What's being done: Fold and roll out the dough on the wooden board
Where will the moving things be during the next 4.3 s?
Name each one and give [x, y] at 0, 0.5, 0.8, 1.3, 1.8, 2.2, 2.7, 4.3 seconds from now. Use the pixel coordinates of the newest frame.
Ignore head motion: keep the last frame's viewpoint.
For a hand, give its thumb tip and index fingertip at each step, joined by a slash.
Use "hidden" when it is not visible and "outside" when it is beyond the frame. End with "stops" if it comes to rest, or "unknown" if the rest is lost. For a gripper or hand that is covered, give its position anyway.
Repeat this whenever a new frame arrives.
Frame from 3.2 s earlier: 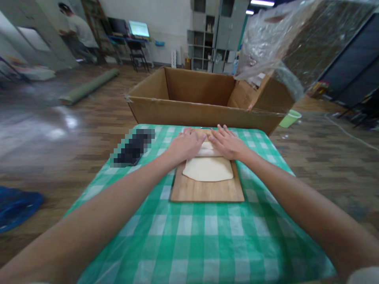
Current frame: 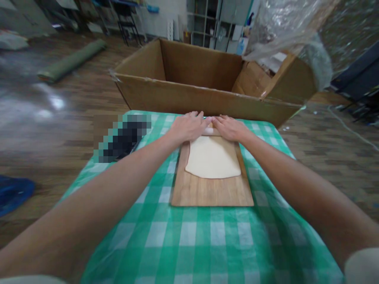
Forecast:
wooden rolling pin: [210, 132] [212, 136] [212, 145] [208, 132] [212, 134] [214, 151] [211, 133] [210, 134]
right hand: [213, 124]/[210, 121] [215, 129]/[218, 122] [215, 154]/[223, 133] [211, 125]/[211, 117] [212, 127]/[217, 121] [221, 165]/[225, 142] [213, 123]/[216, 121] [215, 127]/[212, 122]

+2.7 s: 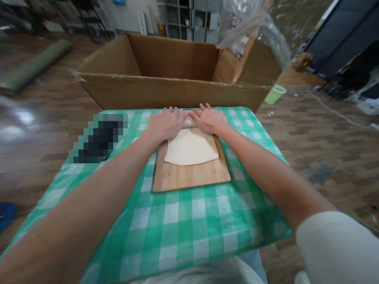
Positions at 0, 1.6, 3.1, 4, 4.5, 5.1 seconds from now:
wooden rolling pin: [189, 124] [188, 125] [187, 123] [189, 139] [189, 134] [186, 137]
left hand: [186, 115]/[179, 113] [184, 114]/[181, 108] [184, 116]/[180, 113] [187, 156]/[177, 134] [185, 134]/[179, 123] [186, 155]/[180, 132]

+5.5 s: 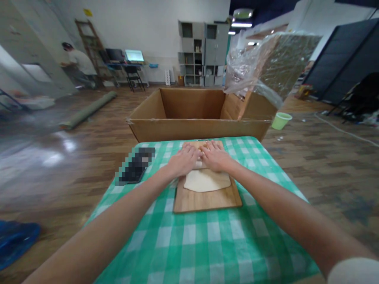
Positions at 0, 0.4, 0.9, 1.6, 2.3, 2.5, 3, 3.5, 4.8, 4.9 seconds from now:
wooden rolling pin: [201, 165] [205, 166] [206, 175] [204, 177] [204, 175] [205, 172] [208, 189] [208, 185] [206, 178] [205, 177]
left hand: [197, 157]/[199, 155] [196, 160]/[198, 155] [199, 174]/[198, 162] [196, 168]/[191, 155] [200, 167]/[193, 154] [200, 162]/[195, 150] [208, 176]/[202, 161] [206, 178]/[202, 165] [202, 156]/[191, 149] [201, 154]/[189, 148]
right hand: [202, 155]/[202, 149] [203, 158]/[203, 150] [207, 173]/[206, 162] [214, 168]/[213, 156] [210, 169]/[209, 160] [210, 164]/[210, 154] [211, 185]/[213, 164] [211, 174]/[207, 160] [208, 165]/[208, 154] [209, 164]/[207, 155]

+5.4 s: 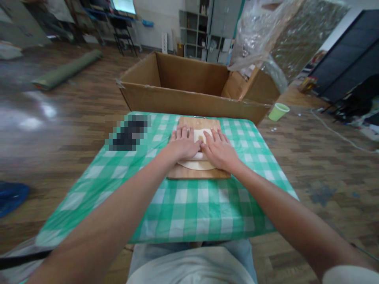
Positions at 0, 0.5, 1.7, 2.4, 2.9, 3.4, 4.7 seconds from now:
wooden rolling pin: [200, 156] [198, 162] [198, 152] [199, 165] [199, 164] [197, 145] [197, 133]
right hand: [202, 145]/[205, 133] [204, 151]/[208, 139] [202, 140]/[201, 135] [202, 158]/[208, 143] [201, 161]/[206, 145] [201, 125]/[200, 123] [204, 118]/[205, 121]

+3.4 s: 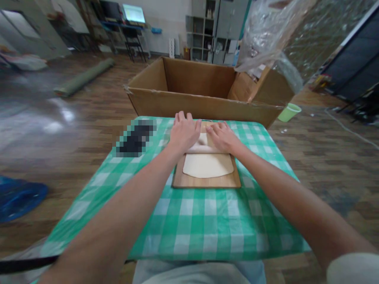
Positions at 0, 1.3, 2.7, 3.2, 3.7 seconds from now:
wooden rolling pin: [204, 150] [205, 137] [204, 130] [204, 131] [205, 137]
left hand: [200, 121]/[192, 119] [202, 127]/[200, 125] [198, 107]/[194, 112] [199, 108]/[195, 114] unknown
right hand: [208, 130]/[208, 126] [211, 121]/[213, 125] [207, 116]/[210, 122] [207, 115]/[209, 121] [209, 130]/[212, 125]

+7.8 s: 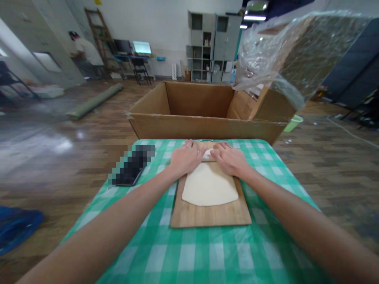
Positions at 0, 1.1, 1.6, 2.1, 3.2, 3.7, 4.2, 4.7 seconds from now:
wooden rolling pin: [208, 158] [208, 170] [216, 190] [212, 171] [212, 193] [214, 213] [215, 222] [220, 220]
left hand: [203, 152]/[202, 151] [210, 158]/[207, 149] [215, 184]/[206, 166] [209, 161]/[204, 153] [210, 193]/[206, 175] [209, 197]/[203, 178] [211, 218]/[205, 191] [212, 232]/[206, 199]
right hand: [211, 153]/[215, 148] [213, 159]/[216, 149] [220, 185]/[227, 164] [216, 160]/[215, 151] [217, 184]/[213, 170] [217, 200]/[217, 176] [219, 222]/[213, 196] [227, 224]/[215, 203]

